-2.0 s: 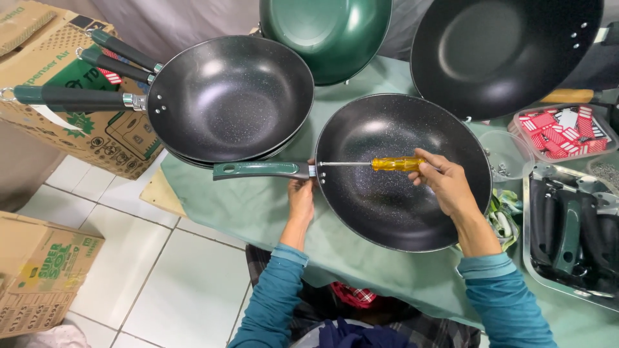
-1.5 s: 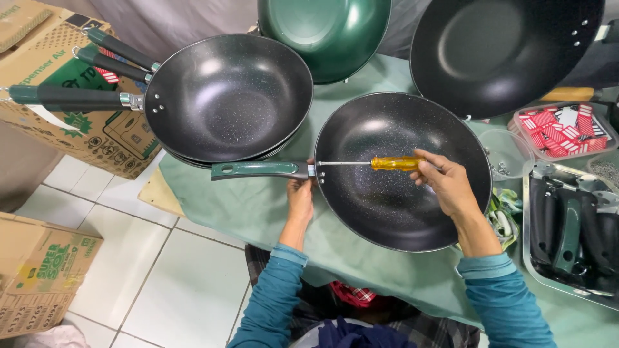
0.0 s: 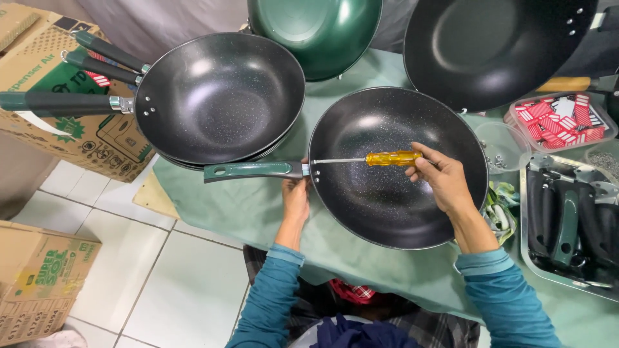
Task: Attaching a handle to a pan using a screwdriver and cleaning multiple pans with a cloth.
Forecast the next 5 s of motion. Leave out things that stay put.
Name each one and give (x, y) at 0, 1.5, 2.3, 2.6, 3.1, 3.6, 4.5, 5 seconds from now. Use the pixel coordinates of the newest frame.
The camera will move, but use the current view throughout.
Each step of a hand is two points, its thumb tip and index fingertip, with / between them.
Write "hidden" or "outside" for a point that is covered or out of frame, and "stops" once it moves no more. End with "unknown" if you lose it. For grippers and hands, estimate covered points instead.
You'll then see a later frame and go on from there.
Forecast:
right hand: (417, 159)/(416, 144) (416, 159)/(414, 147) (418, 157)/(412, 152) (417, 162)/(414, 148) (420, 157)/(412, 157) (417, 160)/(414, 146) (417, 157)/(412, 149) (416, 157)/(411, 151)

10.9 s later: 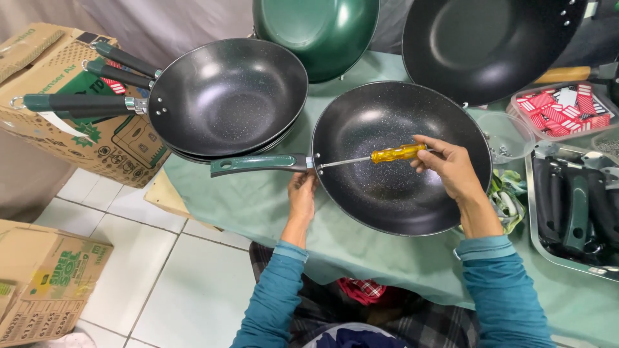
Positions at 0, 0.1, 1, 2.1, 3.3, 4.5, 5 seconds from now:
right hand: (417, 152)/(417, 136) (418, 151)/(417, 138) (421, 153)/(415, 147) (421, 150)/(417, 148) (418, 156)/(417, 143) (418, 154)/(413, 142) (422, 158)/(416, 151)

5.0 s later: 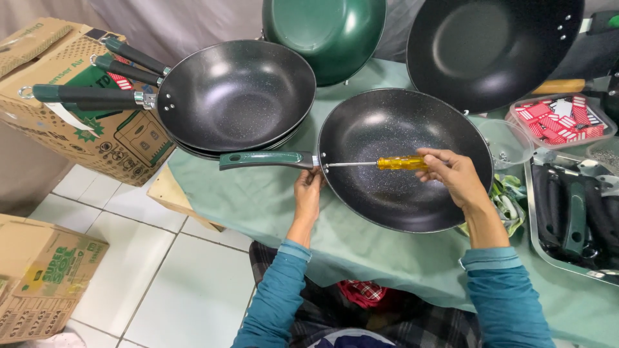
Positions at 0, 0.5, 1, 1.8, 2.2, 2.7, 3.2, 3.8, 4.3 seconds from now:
right hand: (427, 158)/(421, 151) (426, 160)/(422, 155) (425, 161)/(421, 144) (424, 150)/(421, 137) stops

